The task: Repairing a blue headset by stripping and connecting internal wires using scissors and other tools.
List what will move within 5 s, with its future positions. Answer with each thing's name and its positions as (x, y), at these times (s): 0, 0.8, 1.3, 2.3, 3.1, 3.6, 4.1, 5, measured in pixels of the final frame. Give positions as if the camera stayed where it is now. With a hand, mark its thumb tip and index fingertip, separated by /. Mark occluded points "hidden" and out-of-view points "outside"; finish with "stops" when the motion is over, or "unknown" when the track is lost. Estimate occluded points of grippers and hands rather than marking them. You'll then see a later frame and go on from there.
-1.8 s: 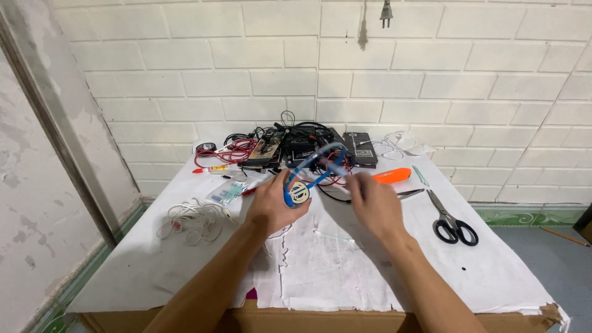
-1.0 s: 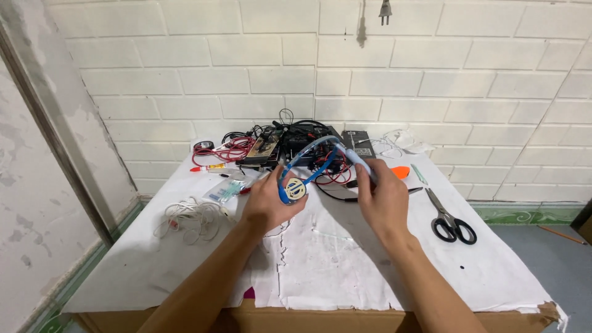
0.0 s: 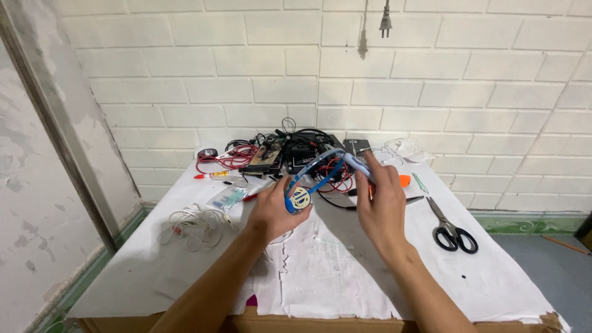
light blue brush: (359, 166) (360, 169) (360, 170) (341, 179) (333, 179) (325, 185) (307, 206) (346, 175)
left hand: (309, 209)/(294, 187) (308, 206)/(293, 182) (306, 206)/(294, 184) (309, 205)/(297, 184) (302, 195)/(291, 186) (301, 198)/(291, 186) (304, 198)/(299, 184) (308, 196)/(293, 177)
right hand: (361, 172)/(368, 154) (359, 172)/(356, 166) (358, 176)/(357, 165) (343, 182)/(336, 171) (341, 188)/(324, 175) (332, 195)/(319, 177) (311, 226)/(299, 197) (355, 183)/(340, 167)

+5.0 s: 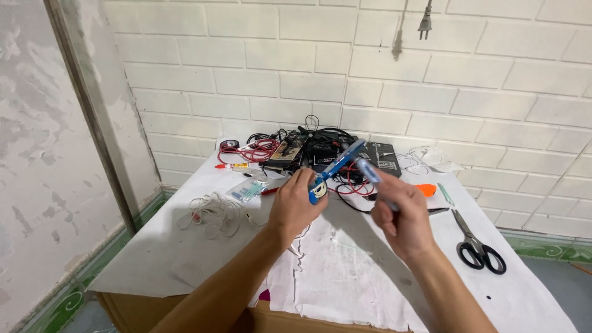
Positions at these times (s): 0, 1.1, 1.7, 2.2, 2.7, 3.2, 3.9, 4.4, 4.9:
light blue brush: (373, 178) (341, 193) (321, 214) (337, 196) (350, 190) (337, 201) (352, 188) (388, 172) (387, 173)
right hand: (382, 188)/(367, 169) (344, 211)/(337, 181) (320, 229)/(308, 198) (342, 216)/(332, 188) (351, 210)/(343, 180) (339, 222)/(330, 190) (359, 205)/(348, 181) (398, 168)/(389, 182) (400, 177)/(393, 179)

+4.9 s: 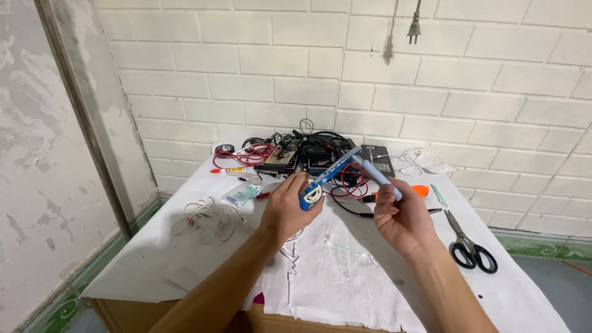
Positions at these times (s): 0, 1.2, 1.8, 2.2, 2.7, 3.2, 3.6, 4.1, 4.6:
blue headset: (327, 177) (327, 178) (327, 177) (321, 173) (327, 176) (305, 160) (291, 155) (294, 176) (296, 168)
light blue brush: (378, 176) (375, 181) (382, 173) (330, 190) (320, 201) (328, 206) (384, 163) (403, 175) (390, 183)
left hand: (325, 201)/(310, 179) (323, 201)/(311, 187) (322, 204)/(310, 183) (313, 204)/(305, 182) (320, 204)/(309, 184) (311, 192)/(296, 178) (302, 179)/(288, 170) (271, 165)/(275, 167) (272, 167)/(278, 173)
right hand: (391, 179)/(384, 181) (387, 184)/(383, 186) (397, 174)/(381, 165) (345, 200)/(332, 182) (330, 216)/(320, 194) (331, 220)/(321, 193) (385, 180)/(386, 168) (405, 182)/(391, 175) (391, 187)/(380, 187)

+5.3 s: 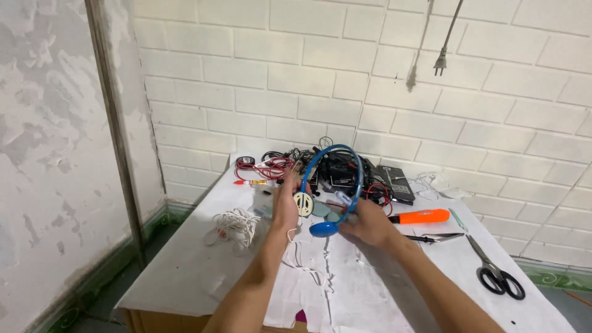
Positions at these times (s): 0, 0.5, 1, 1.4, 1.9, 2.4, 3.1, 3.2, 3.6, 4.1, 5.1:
blue headset: (328, 189) (339, 196) (343, 210) (338, 209) (345, 214) (331, 222) (352, 233) (358, 234) (372, 220) (369, 214) (379, 221)
light blue brush: (344, 200) (344, 205) (386, 210) hidden hidden hidden hidden hidden hidden (434, 228) (434, 228)
cotton swab: (376, 267) (376, 267) (376, 267) (376, 267) (385, 232) (379, 218) (371, 219) (375, 221) (402, 202) (395, 204) (381, 209)
left hand: (287, 170)/(311, 198) (313, 180)/(320, 199) (338, 194)/(343, 210) (321, 186)/(324, 201) (334, 197)/(340, 209) (340, 204)/(336, 207) (345, 217)/(346, 209) (347, 213)/(350, 203) (340, 195)/(343, 191) (350, 214)/(357, 193) (358, 240)/(357, 231)
right hand: (335, 229)/(346, 214) (334, 232)/(346, 219) (381, 217)/(385, 206) (369, 245)/(367, 241) (379, 228)/(375, 208) (381, 209)/(376, 217) (367, 228)/(362, 222) (364, 228)/(359, 225) (413, 198)/(399, 192) (420, 201)/(407, 198) (374, 215)/(370, 209)

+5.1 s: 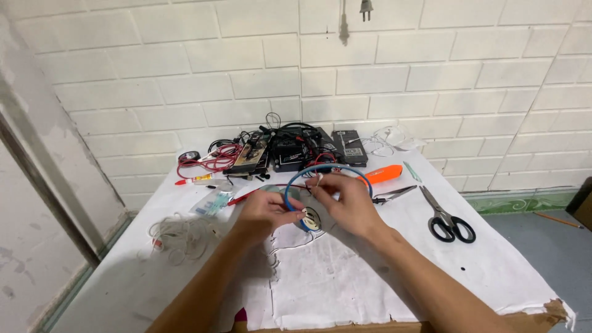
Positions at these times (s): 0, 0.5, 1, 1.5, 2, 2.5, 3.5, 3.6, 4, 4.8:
blue headset: (324, 192) (305, 183) (303, 186) stops
cotton swab: (318, 181) (313, 190) (307, 198) (309, 199) (307, 201) (313, 197) (310, 199) (313, 196) (314, 192) (305, 199)
left hand: (304, 218)/(304, 208) (298, 215)/(290, 203) (295, 223)/(294, 216) (296, 214)/(290, 214) stops
right hand: (313, 188)/(309, 183) (302, 214)/(302, 214) (308, 208)/(303, 196) (309, 206)/(306, 200) (307, 207)/(307, 203) (312, 203)/(313, 200) (307, 205)/(308, 202) (311, 206)/(311, 201) (314, 198)/(310, 195) (309, 201)/(304, 201)

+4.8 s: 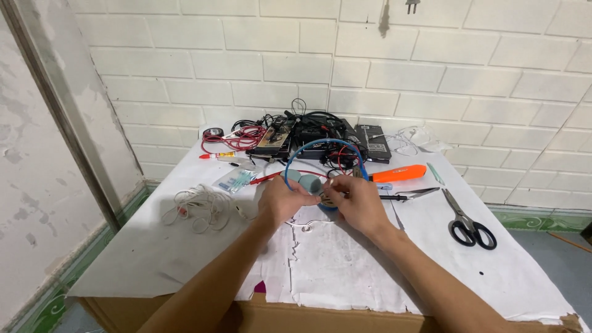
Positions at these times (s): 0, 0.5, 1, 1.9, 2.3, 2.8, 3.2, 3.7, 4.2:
cotton swab: (327, 187) (330, 186) (334, 183) (334, 183) (344, 178) (342, 184) stops

